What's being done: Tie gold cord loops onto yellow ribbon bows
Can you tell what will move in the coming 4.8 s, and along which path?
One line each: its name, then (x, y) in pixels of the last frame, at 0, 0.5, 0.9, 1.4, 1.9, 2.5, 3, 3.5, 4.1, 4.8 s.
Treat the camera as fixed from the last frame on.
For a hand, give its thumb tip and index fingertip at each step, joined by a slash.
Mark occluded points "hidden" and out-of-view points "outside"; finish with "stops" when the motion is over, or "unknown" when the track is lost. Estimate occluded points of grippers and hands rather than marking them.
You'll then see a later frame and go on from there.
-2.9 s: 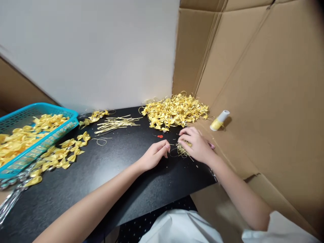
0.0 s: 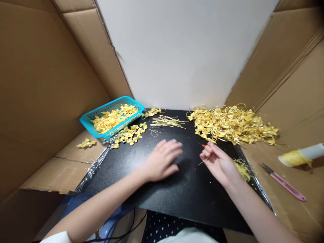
thin gold cord: (201, 163) (203, 160) (196, 160) (204, 166) (200, 161) (195, 161) (195, 159) (196, 159) (195, 157) hidden
yellow ribbon bow: hidden (146, 137) (190, 151) (191, 156) (191, 154) (191, 155) (191, 155) (189, 154) (191, 153) (192, 154)
left hand: (176, 167)/(180, 153) (148, 139)/(146, 144) (194, 150)/(189, 148) (194, 158)/(194, 155) (193, 157)/(187, 155) (191, 158)/(192, 152) (192, 158)/(192, 149) (190, 157)/(189, 152) (189, 156)/(189, 154) (191, 159)/(191, 151)
right hand: (209, 144)/(210, 146) (203, 144)/(204, 146) (195, 150)/(195, 153) (194, 151)/(195, 153) (197, 151)/(199, 153) (195, 158)/(195, 161) (195, 158)/(195, 162) (197, 157)/(197, 160) (198, 157)/(198, 159) (195, 158)/(195, 161)

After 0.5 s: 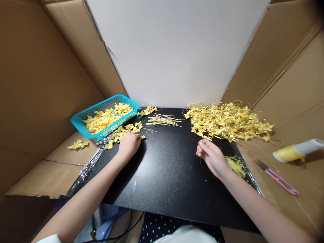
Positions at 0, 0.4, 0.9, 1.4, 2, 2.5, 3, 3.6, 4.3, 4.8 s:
thin gold cord: (199, 159) (192, 159) (201, 165) (197, 160) (192, 160) (191, 158) (192, 158) (191, 156) hidden hidden
yellow ribbon bow: (142, 137) (188, 149) (188, 155) (188, 153) (188, 154) (188, 154) (186, 153) (188, 151) stops
left hand: (143, 139)/(142, 143) (190, 149)/(185, 147) (190, 157)/(190, 154) (189, 156)/(183, 154) (188, 157)/(188, 151) (188, 157)/(189, 148) (187, 157)/(185, 152) (185, 155)/(186, 153) (187, 158)/(187, 150) (187, 159)/(188, 151)
right hand: (199, 142)/(200, 145) (191, 149)/(192, 152) (191, 150)/(192, 152) (194, 150)/(195, 152) (191, 157)/(191, 160) (192, 157)/(191, 161) (194, 156)/(193, 159) (194, 156)/(194, 159) (192, 157)/(191, 160) (192, 158)/(191, 161)

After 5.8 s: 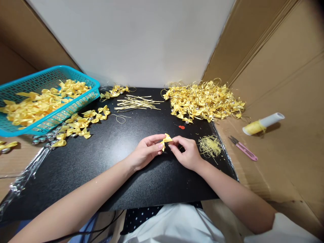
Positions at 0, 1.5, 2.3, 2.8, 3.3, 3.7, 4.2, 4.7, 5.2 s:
thin gold cord: hidden hidden (168, 144) (166, 144) (167, 140) (168, 142) (165, 140) (163, 139) (160, 137)
yellow ribbon bow: (166, 140) (168, 146) (156, 142) stops
small silver bell: hidden hidden hidden hidden hidden (163, 136) (167, 142) (169, 141) (165, 147)
left hand: (165, 146)/(166, 137) (169, 148)/(170, 141) (160, 144)/(163, 139) (101, 122)/(104, 119) (94, 117)/(94, 120) (166, 140)/(164, 136) (171, 145)/(168, 142) (168, 144)/(169, 142) (159, 132)/(157, 137)
right hand: (171, 145)/(171, 148) (167, 142)/(165, 146) (174, 137)/(173, 137) (170, 143)/(169, 141) (172, 138)/(171, 136) (168, 143)/(170, 138) (165, 149)/(171, 143) (166, 148)/(170, 141) (165, 148)/(163, 146)

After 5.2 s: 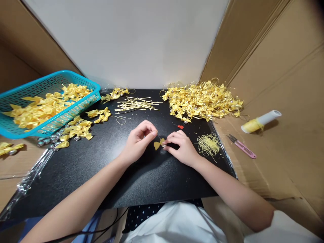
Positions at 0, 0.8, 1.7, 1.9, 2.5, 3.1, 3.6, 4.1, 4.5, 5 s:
thin gold cord: (159, 136) (164, 141) (170, 144) (172, 147) (167, 148) (170, 145) (174, 142) (169, 147) (167, 146) hidden
yellow ribbon bow: (159, 144) (164, 149) (161, 144) (160, 150) (162, 151) (164, 150) (163, 141) stops
left hand: (157, 132)/(156, 136) (161, 148)/(162, 141) (162, 144)/(165, 137) (161, 145)/(164, 149) (161, 149)/(165, 152) (164, 149)/(167, 150) (164, 143)/(163, 136) (165, 144)/(166, 142) (166, 147)/(162, 144) (166, 146)/(162, 146)
right hand: (164, 147)/(163, 146) (168, 142)/(165, 143) (175, 135)/(174, 135) (174, 136)/(174, 137) (172, 142)/(172, 141) (176, 136)/(175, 136) (183, 132)/(180, 132) (170, 144)/(170, 148) (170, 147)/(174, 154) (168, 148)/(174, 155)

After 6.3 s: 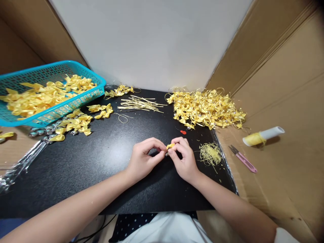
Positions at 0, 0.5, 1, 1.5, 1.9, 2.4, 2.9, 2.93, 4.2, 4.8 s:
right hand: (170, 149)/(170, 157) (169, 154)/(170, 157) (172, 155)/(176, 163) stops

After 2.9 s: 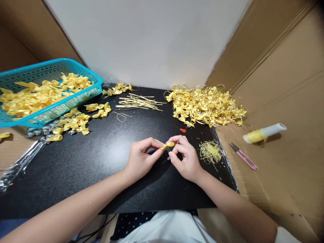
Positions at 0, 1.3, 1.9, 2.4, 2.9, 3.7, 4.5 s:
left hand: (165, 149)/(164, 151) (164, 148)/(164, 150) (164, 150)/(164, 152) (163, 148)/(163, 150) (163, 148)/(163, 150) (162, 149)/(163, 151) (164, 151)/(165, 158)
right hand: (171, 153)/(175, 162) (171, 153)/(174, 161) (171, 152)/(174, 161) (171, 153)/(174, 162) (171, 153)/(175, 162) (170, 151)/(171, 159) (168, 151)/(166, 159)

